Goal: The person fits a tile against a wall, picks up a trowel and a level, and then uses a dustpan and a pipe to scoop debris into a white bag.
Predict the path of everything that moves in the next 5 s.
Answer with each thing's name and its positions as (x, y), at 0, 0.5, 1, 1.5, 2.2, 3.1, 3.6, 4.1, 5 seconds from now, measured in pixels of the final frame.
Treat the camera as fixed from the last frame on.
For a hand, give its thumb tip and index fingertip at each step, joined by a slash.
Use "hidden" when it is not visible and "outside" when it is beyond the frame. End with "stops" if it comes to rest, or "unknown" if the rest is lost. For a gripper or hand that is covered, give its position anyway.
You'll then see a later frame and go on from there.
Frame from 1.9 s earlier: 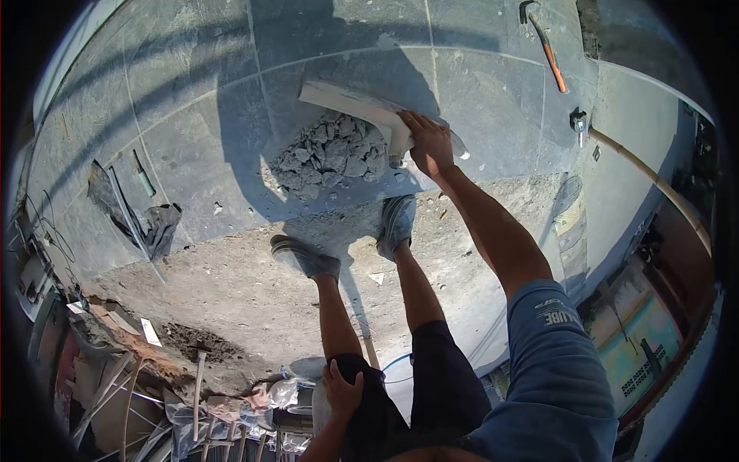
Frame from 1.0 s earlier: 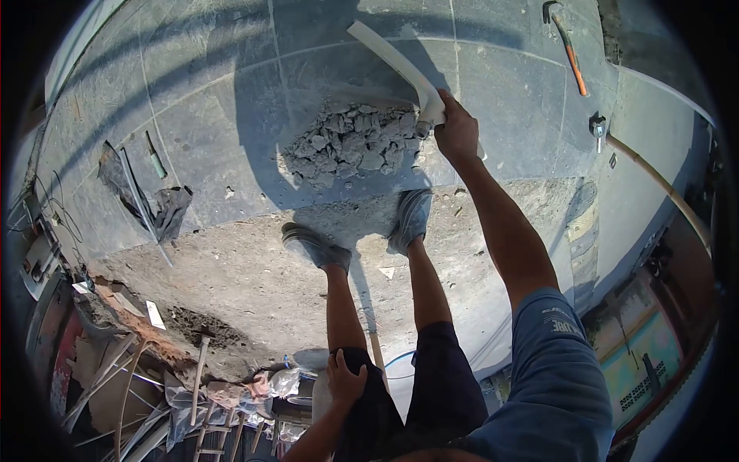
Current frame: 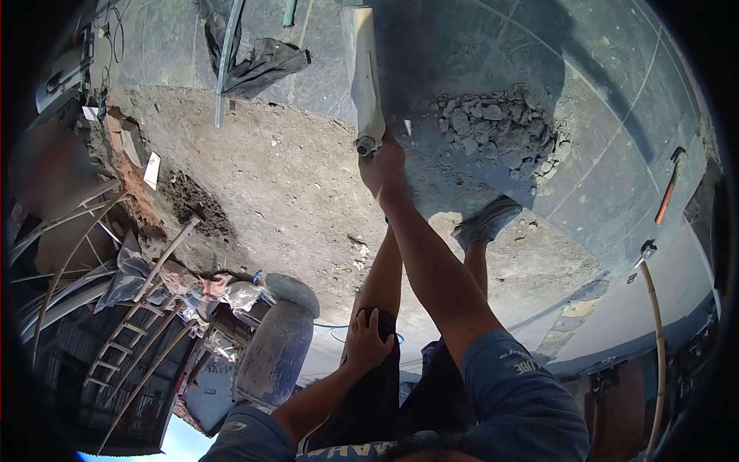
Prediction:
wide flat trowel with white plastic handle: (365, 98) (493, 119) (496, 110) (603, 77) (570, 121) (625, 308) (476, 350) (353, 458) (526, 389)
left hand: (390, 338)/(373, 310) (391, 337)/(374, 310) (396, 338)/(378, 310) (400, 338)/(382, 311) (400, 339)/(382, 313) (380, 434)/(374, 418) (348, 429)/(344, 415) (369, 412)/(369, 404) (299, 400)/(292, 384)
right hand: (364, 143)/(376, 122) (480, 146)/(490, 152) (491, 147)/(502, 146) (560, 40)/(552, 24) (587, 153)/(589, 131) (627, 346)/(640, 323) (505, 372)/(519, 349) outside (534, 406)/(562, 389)

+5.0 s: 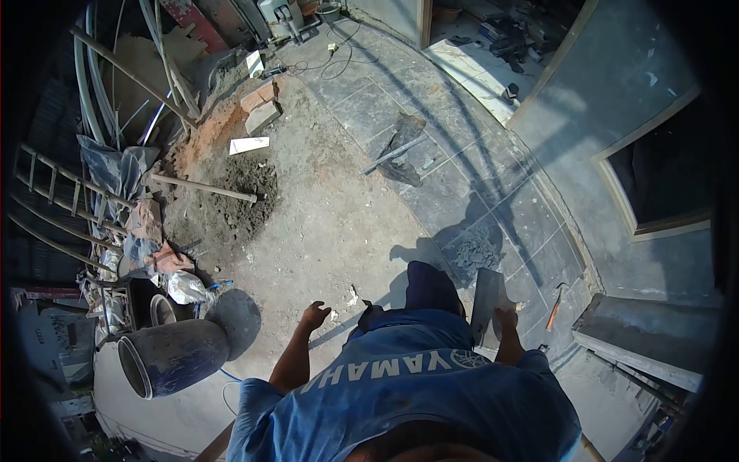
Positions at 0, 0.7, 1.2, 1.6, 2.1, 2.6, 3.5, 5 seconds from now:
wide flat trowel with white plastic handle: (488, 306) (422, 111) (432, 107) (400, 29) outside outside outside outside
orange dustpan with long pale blue handle: hidden (310, 8) (310, 8) (310, 8) (310, 8) (315, 9) (310, 2) outside
left hand: (331, 309)/(322, 303) (310, 199)/(306, 207) (268, 40)/(266, 45) (285, 13)/(281, 15) outside outside outside outside
right hand: (496, 310)/(505, 310) (428, 107)/(439, 111) (432, 111)/(445, 109) (401, 30)/(408, 31) outside/(396, 0) outside outside outside

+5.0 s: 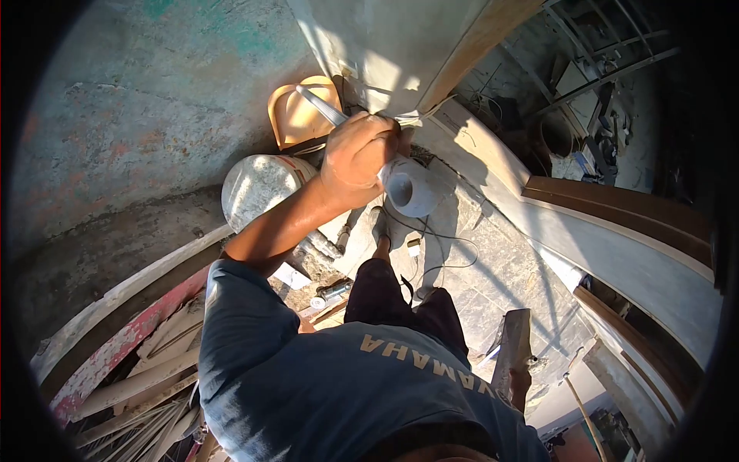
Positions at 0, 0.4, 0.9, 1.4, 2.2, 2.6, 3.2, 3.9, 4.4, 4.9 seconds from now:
wide flat trowel with white plastic handle: (512, 352) (509, 354) (495, 386) (475, 430) (441, 445) (467, 456) (527, 439) (560, 405) (556, 398) (553, 354)
orange dustpan with long pale blue handle: (305, 112) (267, 122) (418, 296) (553, 320) (529, 375) (511, 387) (519, 388) (521, 385) (513, 374) (496, 359)
right hand: (510, 369)/(521, 364) (504, 368)/(511, 363) (487, 396)/(491, 395) (467, 434)/(464, 436) (440, 445)/(434, 445) (464, 457)/(460, 458) (522, 443)/(520, 443) (559, 410)/(560, 408) (556, 403)/(558, 400) (554, 362)/(556, 360)

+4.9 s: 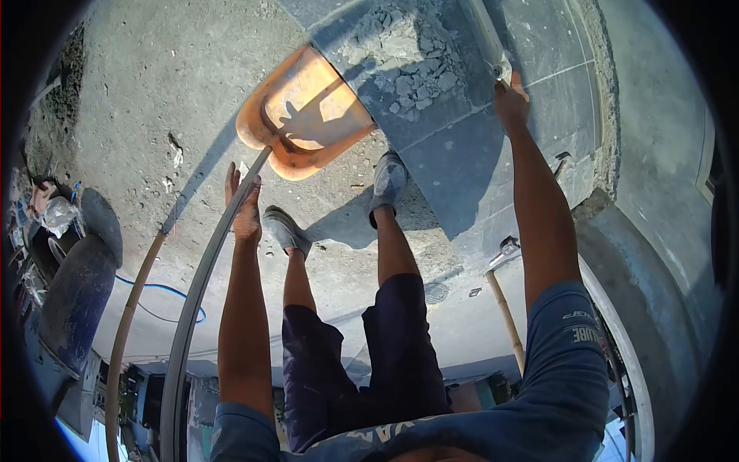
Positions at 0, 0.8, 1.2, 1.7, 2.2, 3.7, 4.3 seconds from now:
wide flat trowel with white plastic handle: (488, 46) (451, 34) (435, 41) (309, 100) (410, 125) (443, 74) (443, 74)
orange dustpan with long pale blue handle: (306, 115) (305, 112) (304, 113) (295, 119) (306, 114) (296, 115) (282, 126)
left hand: (262, 182)/(234, 168) (278, 138)/(258, 142) (277, 140)/(258, 142) (277, 142)/(257, 143) (277, 142)/(257, 144) (283, 145)/(281, 140) (261, 157)/(264, 150)
right hand: (496, 82)/(507, 76) (457, 60)/(462, 35) (442, 68)/(445, 41) (336, 142)/(333, 105) (405, 159)/(421, 135) (342, 119)/(353, 103) (306, 92)/(322, 82)

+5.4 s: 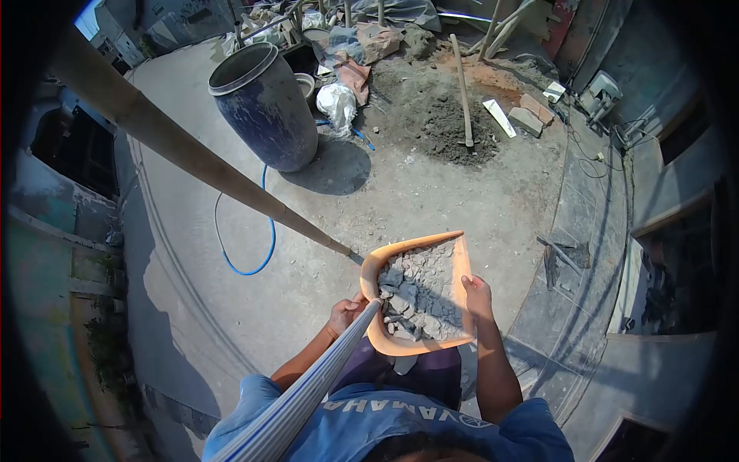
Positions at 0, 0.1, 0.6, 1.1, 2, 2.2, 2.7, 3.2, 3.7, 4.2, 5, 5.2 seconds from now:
orange dustpan with long pale blue handle: (418, 292) (412, 272) (391, 156) (350, 120) (360, 119) (362, 121) (358, 110) (355, 104) (344, 99) (341, 100) (340, 101) (337, 94)
white woven sack: (336, 106) (336, 106) (336, 106) (336, 106) (336, 106) (338, 107) (333, 98) (326, 89) (329, 92) stops
left hand: (351, 295)/(376, 288) (342, 268)/(372, 271) (364, 175)/(369, 183) (339, 149)/(343, 153) (356, 132)/(359, 127) (360, 133)/(363, 128) (356, 122)/(360, 120) (350, 115)/(353, 113) (338, 109)/(341, 108) (334, 109)/(338, 108) (336, 107)/(340, 107) (332, 100)/(336, 100)
right hand: (463, 278)/(460, 279) (456, 251)/(453, 254) (411, 128)/(413, 131) (355, 94)/(359, 97) (342, 93)/(334, 89) (338, 96)/(336, 97) (334, 85)/(330, 84) (334, 77)/(332, 75) (343, 75)/(346, 75) (346, 75)/(344, 76) (352, 74)/(348, 74) (355, 72)/(351, 73)

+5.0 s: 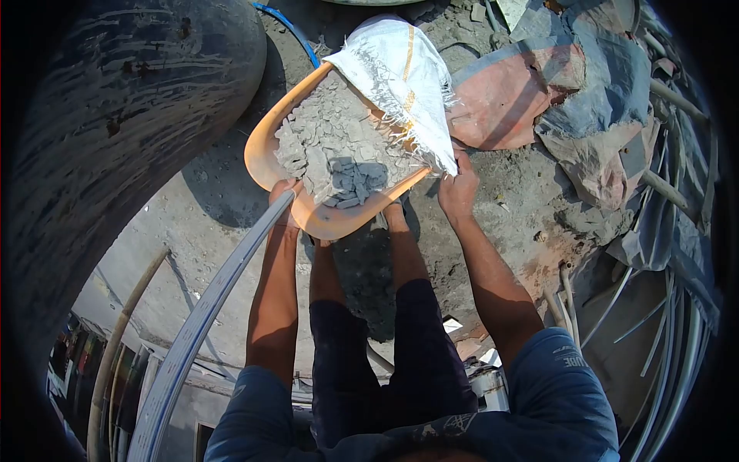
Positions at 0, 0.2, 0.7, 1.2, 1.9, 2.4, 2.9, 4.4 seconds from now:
orange dustpan with long pale blue handle: (335, 154) (339, 156) (340, 155) (358, 144) (412, 136) (368, 201) (277, 387) outside
white woven sack: (401, 79) (403, 78) (407, 71) (432, 56) (424, 38) (418, 63) outside hidden
left hand: (286, 179)/(299, 181) (287, 176)/(298, 181) (297, 180)/(298, 196) (318, 166)/(314, 176) (390, 149)/(358, 160) (331, 224)/(330, 218) (267, 406)/(258, 377) outside
right hand: (449, 169)/(449, 152) (461, 172)/(462, 154) (463, 144)/(465, 128) (475, 99)/(473, 81) (532, 98)/(529, 88) (533, 110)/(526, 93) unknown

